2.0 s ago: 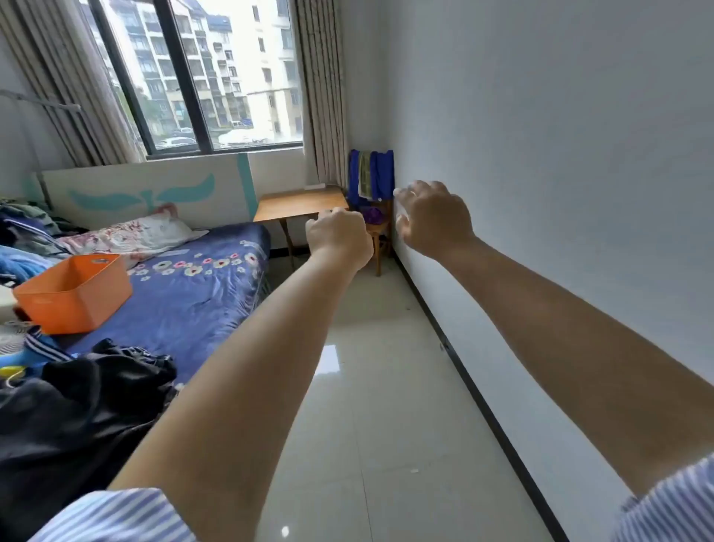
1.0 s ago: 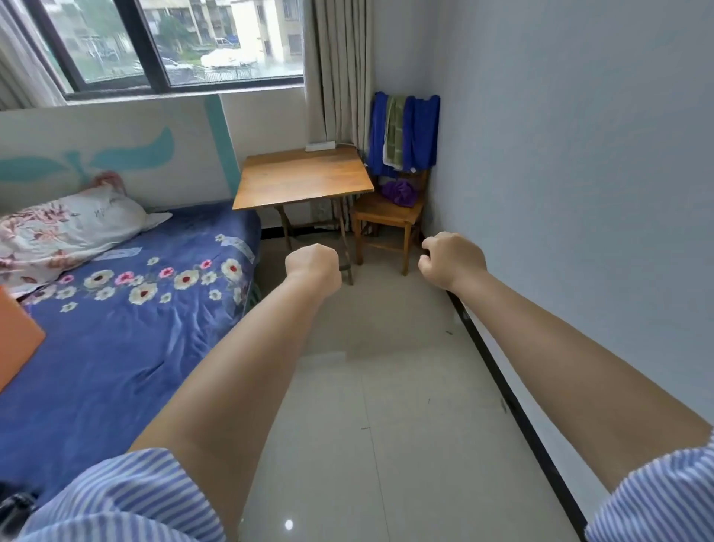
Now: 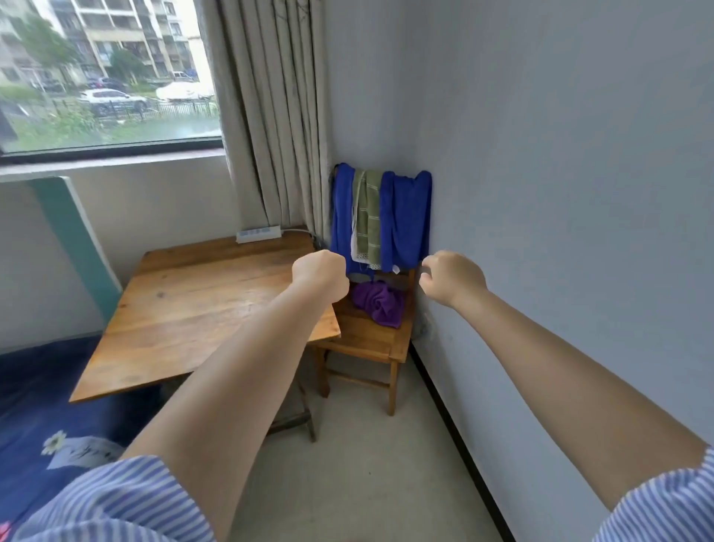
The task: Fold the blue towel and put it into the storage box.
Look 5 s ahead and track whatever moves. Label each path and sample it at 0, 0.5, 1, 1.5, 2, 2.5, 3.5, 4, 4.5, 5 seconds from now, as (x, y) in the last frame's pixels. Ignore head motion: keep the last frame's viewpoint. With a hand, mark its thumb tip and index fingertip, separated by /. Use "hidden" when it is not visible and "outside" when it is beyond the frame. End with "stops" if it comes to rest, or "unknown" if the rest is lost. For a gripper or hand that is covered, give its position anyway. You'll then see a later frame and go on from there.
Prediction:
blue towel: (405, 220) (405, 220) (405, 220) (407, 216) (407, 208) (378, 166) (195, 276) (171, 239) (185, 274) (202, 312)
left hand: (339, 270)/(333, 272) (359, 203)/(353, 207) (379, 170)/(379, 171) (393, 176)/(389, 181) (387, 167)/(387, 172) (342, 112)/(345, 116) (78, 239)/(84, 247) (95, 188)/(101, 190) (126, 269)/(125, 266) (134, 338)/(131, 338)
right hand: (427, 268)/(428, 268) (420, 198)/(420, 197) (427, 175)/(427, 176) (422, 176)/(416, 180) (422, 172)/(419, 177) (391, 111)/(386, 114) (229, 196)/(225, 201) (191, 171)/(187, 172) (215, 272)/(214, 275) (237, 308)/(247, 306)

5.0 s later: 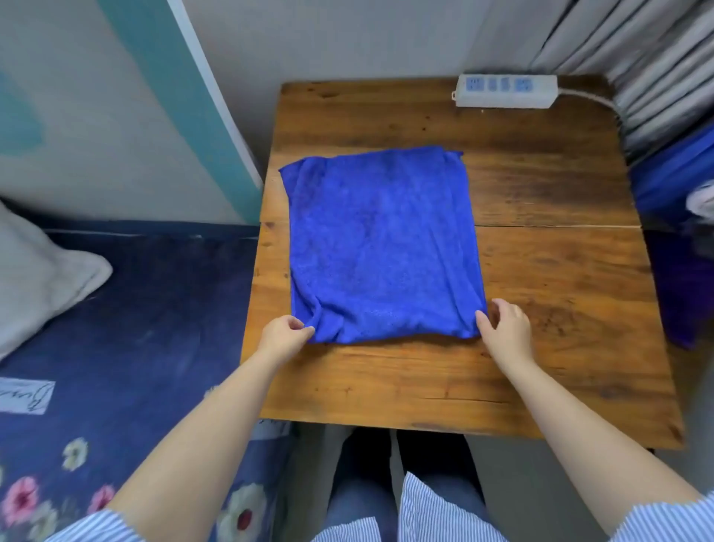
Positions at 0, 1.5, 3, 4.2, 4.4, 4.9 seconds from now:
blue towel: (383, 246) (390, 277) (396, 260) (396, 298) stops
left hand: (309, 329)/(307, 335) (292, 372)/(290, 380) (291, 333)/(293, 340) (315, 209)/(314, 209) (310, 202)/(313, 198) (315, 196)/(318, 198)
right hand: (481, 312)/(492, 302) (516, 354)/(512, 360) (527, 343)/(531, 356) (475, 208)/(469, 200) (476, 211)/(468, 207) (485, 199)/(481, 201)

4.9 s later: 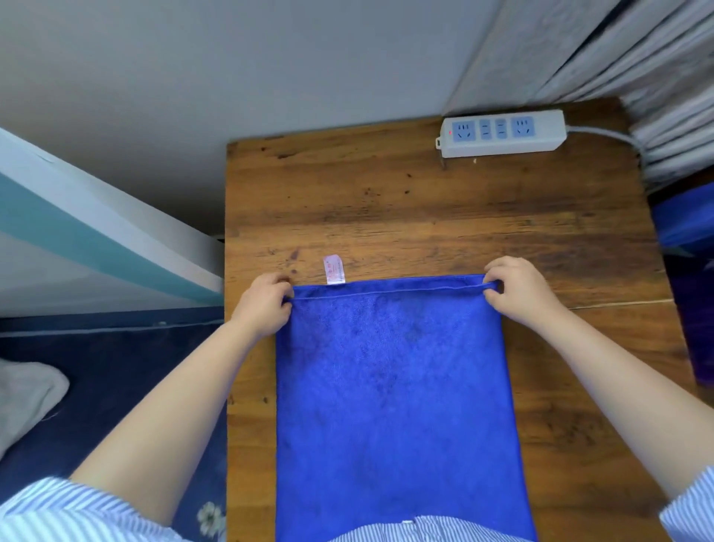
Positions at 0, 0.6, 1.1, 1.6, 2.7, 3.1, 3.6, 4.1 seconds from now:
blue towel: (397, 402) (399, 406) (401, 440) (402, 501) outside (358, 391) (390, 384) (386, 432)
left hand: (286, 300)/(289, 296) (288, 301)/(288, 302) (253, 328)/(263, 316) (219, 391)/(231, 380) outside outside (195, 415)/(205, 394) (261, 524)/(264, 510)
right hand: (490, 288)/(484, 285) (487, 285)/(485, 287) (517, 308)/(534, 316) (562, 374)/(543, 362) outside outside (640, 441)/(606, 413) (542, 537)/outside

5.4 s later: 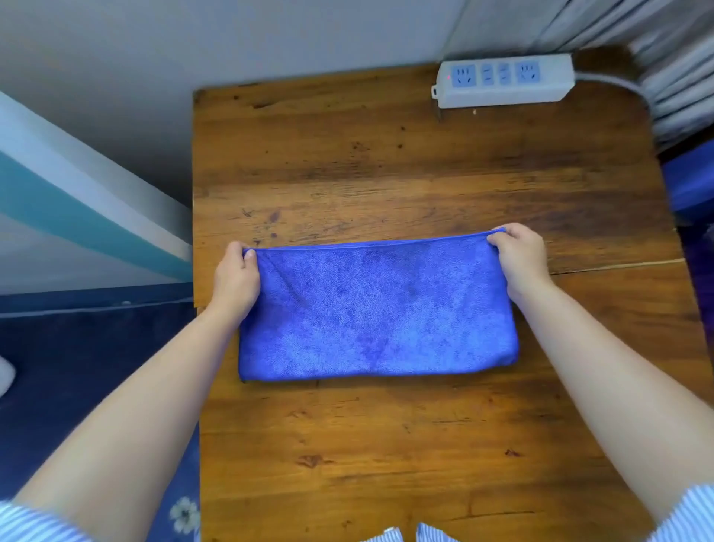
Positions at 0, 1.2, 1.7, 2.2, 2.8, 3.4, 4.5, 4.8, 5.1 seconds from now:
blue towel: (377, 308) (372, 305) (376, 303) (375, 308) (381, 306) (399, 303) (409, 320) (401, 321) (350, 324)
left hand: (246, 248)/(253, 256) (332, 281)/(316, 257) (316, 299)/(277, 260) (325, 344)/(282, 301) (336, 334)/(314, 292) (426, 344)/(382, 284) (479, 243)/(484, 246) (446, 237)/(452, 231) (355, 237)/(367, 237)
right hand: (489, 242)/(488, 240) (387, 281)/(398, 255) (452, 285)/(481, 245) (418, 362)/(432, 310) (502, 357)/(507, 353) (518, 362)/(512, 342) (482, 357)/(504, 343) (485, 377)/(494, 363) (437, 392)/(428, 377)

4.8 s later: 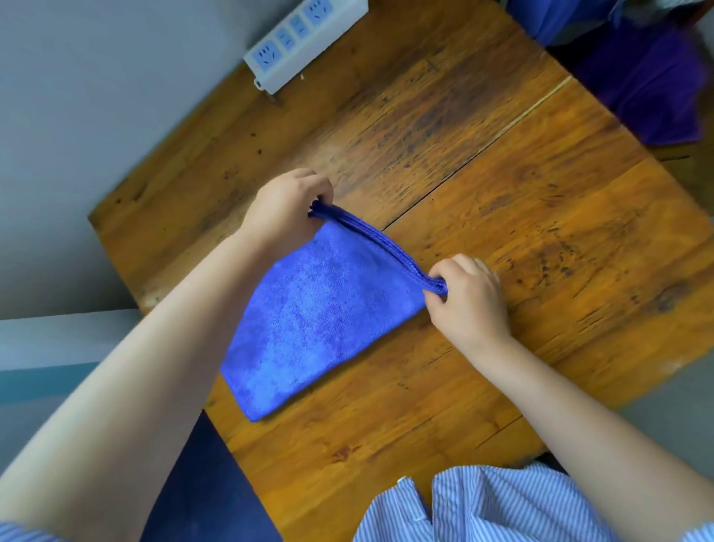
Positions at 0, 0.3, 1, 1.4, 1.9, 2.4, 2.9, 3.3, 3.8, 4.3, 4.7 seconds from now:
blue towel: (326, 304) (273, 336) (258, 337) (242, 349) (256, 336) (250, 345) (260, 337) (251, 346) (254, 344) (261, 433) outside
left hand: (319, 210)/(323, 201) (240, 262)/(252, 254) (178, 322)/(187, 324) (192, 370)/(201, 349) (252, 401)/(238, 352) (249, 404)/(234, 352) (256, 398)/(238, 352) (281, 416)/(272, 397) (291, 420)/(284, 396) (259, 498)/(251, 478) outside
right hand: (433, 305)/(432, 289) (364, 353)/(359, 342) (241, 419)/(247, 417) (307, 400)/(292, 369) (341, 366)/(313, 351) (244, 334)/(241, 297) (279, 293)/(273, 256) (343, 393)/(320, 381) (322, 363)/(320, 367) (318, 419)/(298, 424) outside

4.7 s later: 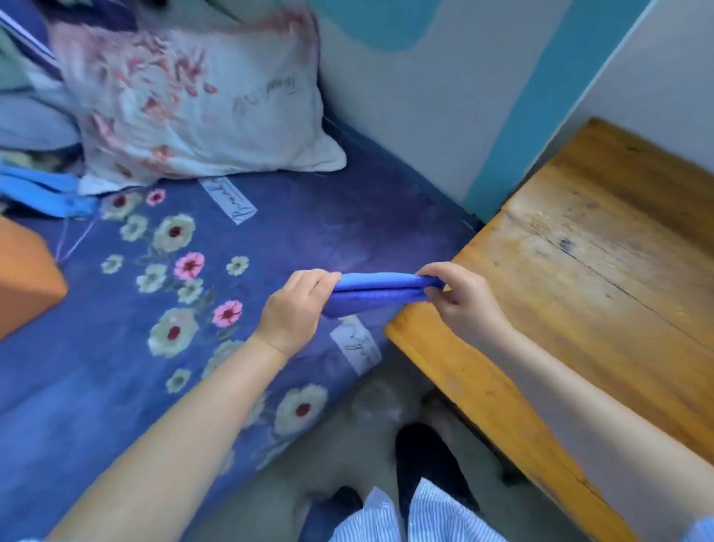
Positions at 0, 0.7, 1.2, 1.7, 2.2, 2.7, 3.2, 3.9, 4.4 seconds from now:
blue towel: (377, 293) outside outside outside outside outside outside outside outside
left hand: (317, 295)/(336, 270) outside outside outside outside outside outside outside outside
right hand: (433, 287)/(418, 279) outside outside outside outside outside outside outside outside

